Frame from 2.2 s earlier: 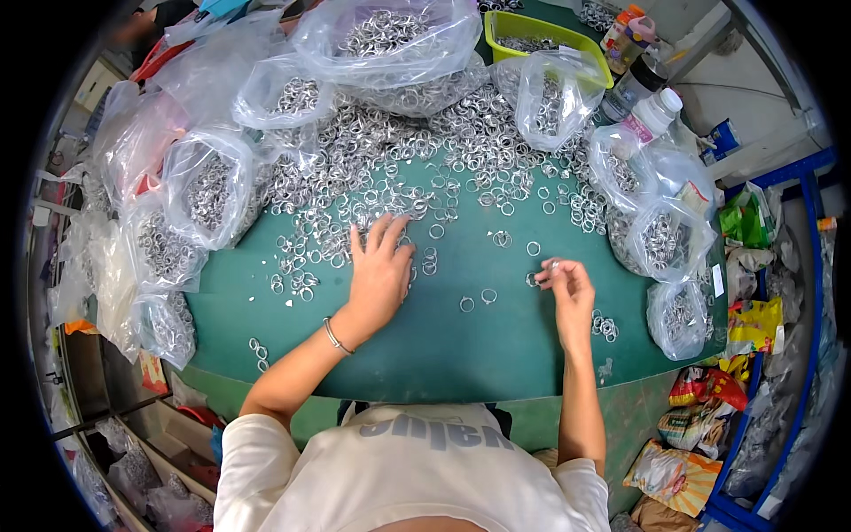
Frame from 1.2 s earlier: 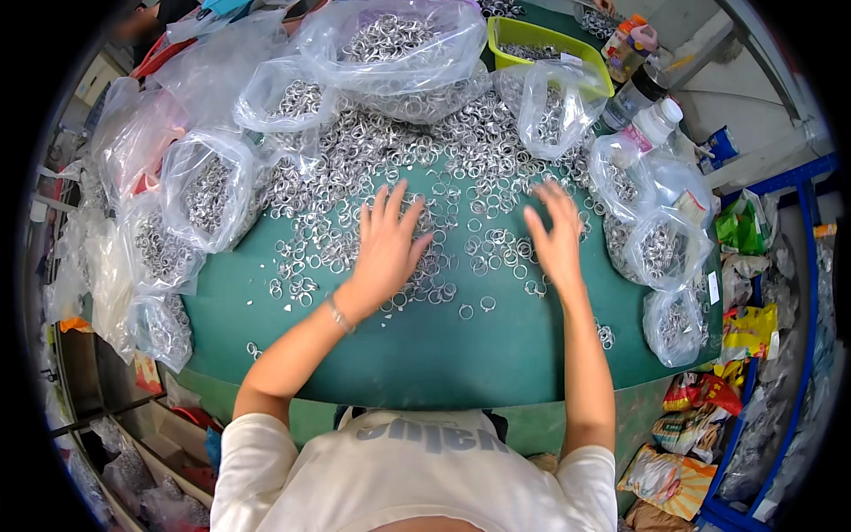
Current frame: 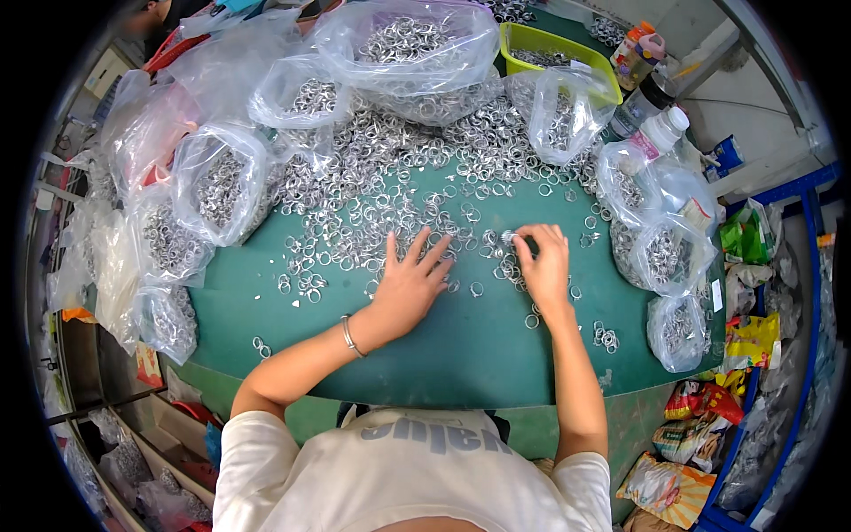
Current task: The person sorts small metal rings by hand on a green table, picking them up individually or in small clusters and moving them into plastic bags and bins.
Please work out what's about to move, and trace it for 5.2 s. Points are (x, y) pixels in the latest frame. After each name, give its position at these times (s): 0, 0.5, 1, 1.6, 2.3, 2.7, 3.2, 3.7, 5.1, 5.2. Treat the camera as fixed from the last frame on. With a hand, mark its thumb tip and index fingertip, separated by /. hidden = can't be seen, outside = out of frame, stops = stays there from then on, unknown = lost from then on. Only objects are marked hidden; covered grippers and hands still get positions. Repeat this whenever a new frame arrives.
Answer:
small bunch of silver rings: hidden (473, 309) (464, 314) (445, 318) (449, 325) (453, 327) (464, 328) (465, 346) hidden hidden
left hand: (441, 286)/(449, 261) (471, 321)/(477, 299) (458, 320)/(470, 302) (459, 324)/(472, 313) (459, 332)/(481, 320) (463, 333)/(482, 322) (461, 306)/(482, 313) (464, 350)/(485, 335) (466, 347)/(483, 344) (464, 353)/(483, 343)
right hand: (515, 241)/(518, 234) (491, 311)/(490, 298) (518, 315)/(509, 298) (527, 251)/(531, 235) (511, 258)/(518, 250) (537, 257)/(539, 245) (493, 308)/(492, 297) (529, 301)/(534, 288) (486, 309)/(490, 290) (473, 302)/(477, 289)

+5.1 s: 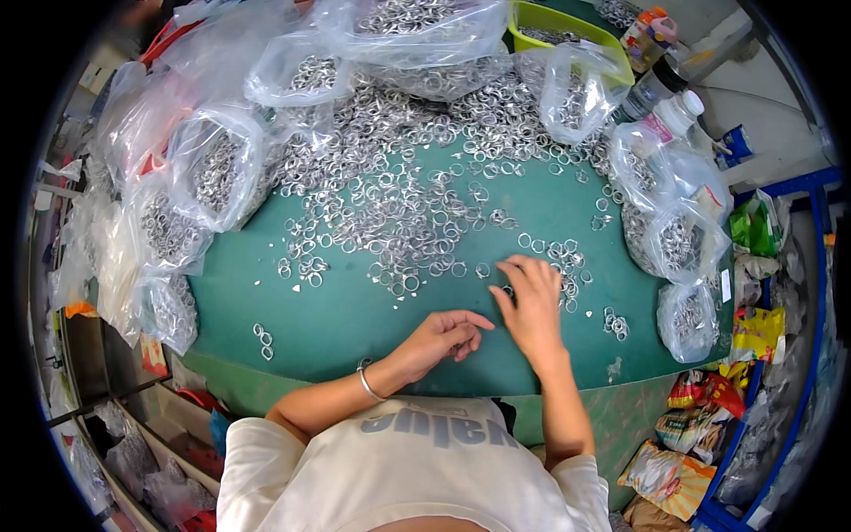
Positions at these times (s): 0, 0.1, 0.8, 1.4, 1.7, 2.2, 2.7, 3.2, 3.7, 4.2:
small bunch of silver rings: hidden hidden hidden hidden (426, 334) hidden hidden hidden hidden (333, 275)
left hand: (474, 332)/(491, 329) (472, 338)/(492, 328) (462, 338)/(485, 325) (451, 316)/(470, 300) (443, 331)/(456, 328) (388, 299)/(405, 269) (383, 301)/(410, 269) (355, 283)/(369, 252) (353, 258)/(347, 246) (355, 270)/(354, 266)
right hand: (495, 292)/(499, 272) (481, 285)/(486, 271) (574, 268)/(580, 253) (575, 287)/(567, 278) (487, 295)/(490, 281) (436, 273)/(438, 253) (462, 237)/(437, 210) (399, 231)/(395, 210) (391, 250)/(391, 239) (371, 265)/(364, 249)

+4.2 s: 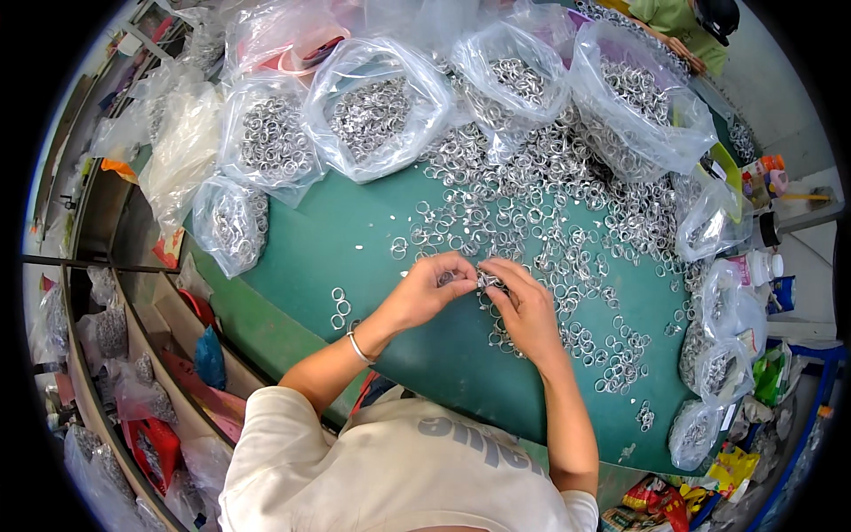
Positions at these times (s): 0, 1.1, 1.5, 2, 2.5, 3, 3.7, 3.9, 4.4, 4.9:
small bunch of silver rings: (447, 278) (447, 311) (442, 331) (434, 347) (418, 358) (412, 368) (404, 382) (404, 389) stops
tangled silver rings: (487, 281) (488, 311) (484, 327) (478, 339) (458, 356) (442, 374) (439, 378) (444, 381) (437, 388) (442, 394)
left hand: (472, 284)/(471, 280) (477, 316)/(475, 310) (481, 335)/(472, 323) (470, 348)/(474, 325) (451, 366)/(460, 341) (434, 375)/(438, 360) (442, 391)/(434, 369) (440, 391)/(442, 371) (438, 396)/(432, 377) (437, 406)/(437, 384)
right hand: (492, 288)/(492, 269) (497, 319)/(499, 315) (491, 331)/(495, 332) (487, 346)/(491, 346) (462, 370)/(462, 364) (453, 379)/(455, 376) (455, 378)/(456, 373) (456, 379)/(453, 378) (448, 385)/(451, 383) (456, 376)/(452, 384)

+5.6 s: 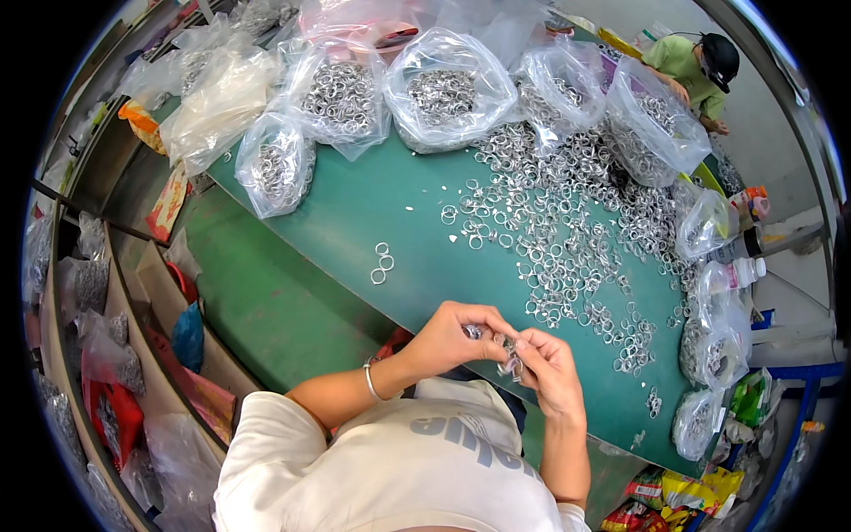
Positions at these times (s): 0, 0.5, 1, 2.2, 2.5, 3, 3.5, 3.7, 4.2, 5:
small bunch of silver rings: (472, 331) (480, 306) (530, 256) (517, 267) (514, 269) hidden hidden hidden hidden (514, 275)
tangled silver rings: (509, 354) (521, 321) (570, 267) (547, 279) (549, 281) (549, 281) (542, 288) (543, 277) (545, 280) (552, 281)
left hand: (508, 348)/(516, 333) (516, 310)/(522, 303) (559, 272)/(564, 256) (540, 272)/(540, 275) (542, 279)/(545, 275) (543, 273)/(545, 277) (543, 272)/(543, 280) (539, 265)/(541, 275) (544, 265)/(544, 281) (540, 293)/(551, 270)
right hand: (516, 340)/(504, 348) (519, 328)/(516, 319) (565, 274)/(562, 271) (552, 286)/(553, 275) (555, 291)/(555, 282) (561, 290)/(561, 282) (553, 295)/(549, 289) (576, 285)/(574, 273) (560, 290)/(565, 269) (563, 281)/(560, 276)

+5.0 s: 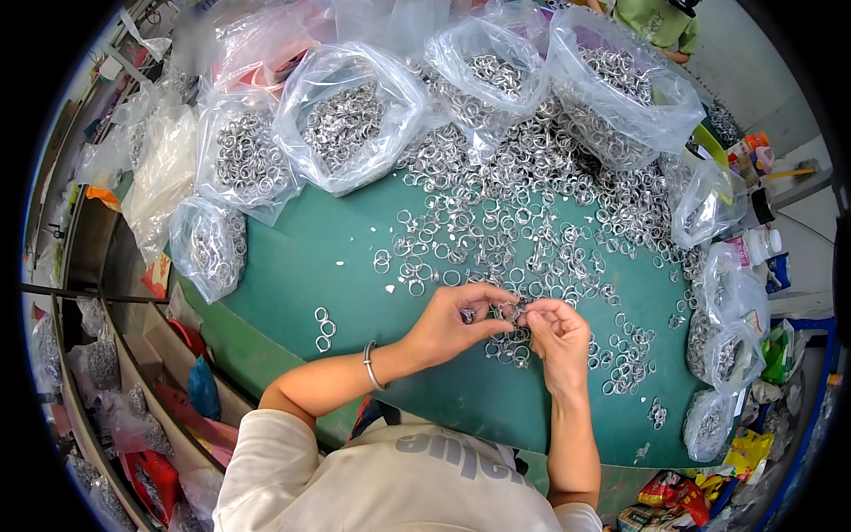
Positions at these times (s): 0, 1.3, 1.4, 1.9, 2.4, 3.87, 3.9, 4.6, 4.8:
small bunch of silver rings: (468, 315) (470, 315) (470, 316) (470, 317) (471, 318) (467, 322) stops
tangled silver rings: (515, 314) (512, 320) (511, 320) (513, 325) (512, 320) (511, 324) (511, 325) (514, 333) (517, 335)
left hand: (502, 331)/(513, 301) (504, 337)/(514, 308) (504, 338)/(514, 309) (505, 341)/(517, 316) (506, 339)/(518, 310) (501, 339)/(518, 314) (501, 339)/(518, 313) (504, 345)/(524, 321) (503, 344)/(522, 319)
right hand: (528, 312)/(524, 306) (519, 330)/(514, 337) (520, 327)/(517, 329) (520, 332)/(520, 333) (523, 327)/(523, 322) (528, 324)/(520, 344) (528, 324)/(519, 345) (528, 334)/(528, 345) (527, 332)/(529, 337)

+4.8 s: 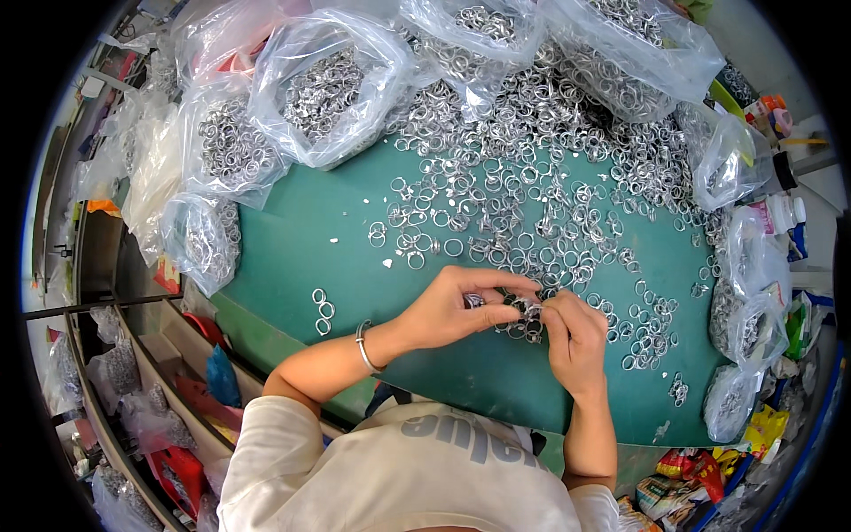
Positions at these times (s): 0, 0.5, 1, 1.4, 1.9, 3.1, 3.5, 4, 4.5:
small bunch of silver rings: (473, 302) (471, 302) (475, 309) (474, 302) (468, 289) (466, 301) (466, 302) (477, 285) (485, 293)
tangled silver rings: (528, 309) (525, 311) (521, 319) (529, 313) (525, 288) (527, 288) (524, 287) (663, 290) hidden
left hand: (512, 320)/(533, 291) (512, 316)/(527, 299) (516, 320)/(528, 307) (514, 315)/(529, 302) (508, 300)/(516, 289) (509, 306)/(516, 298) (508, 298)/(513, 291) (514, 290)/(519, 248) (519, 299)/(530, 264)
right hand: (538, 305)/(541, 310) (535, 315)/(541, 327) (526, 322)/(537, 340) (536, 299)/(536, 320) (523, 300)/(531, 302) (540, 297)/(542, 280) (537, 298)/(536, 280) (664, 295)/(683, 287) (691, 8)/outside

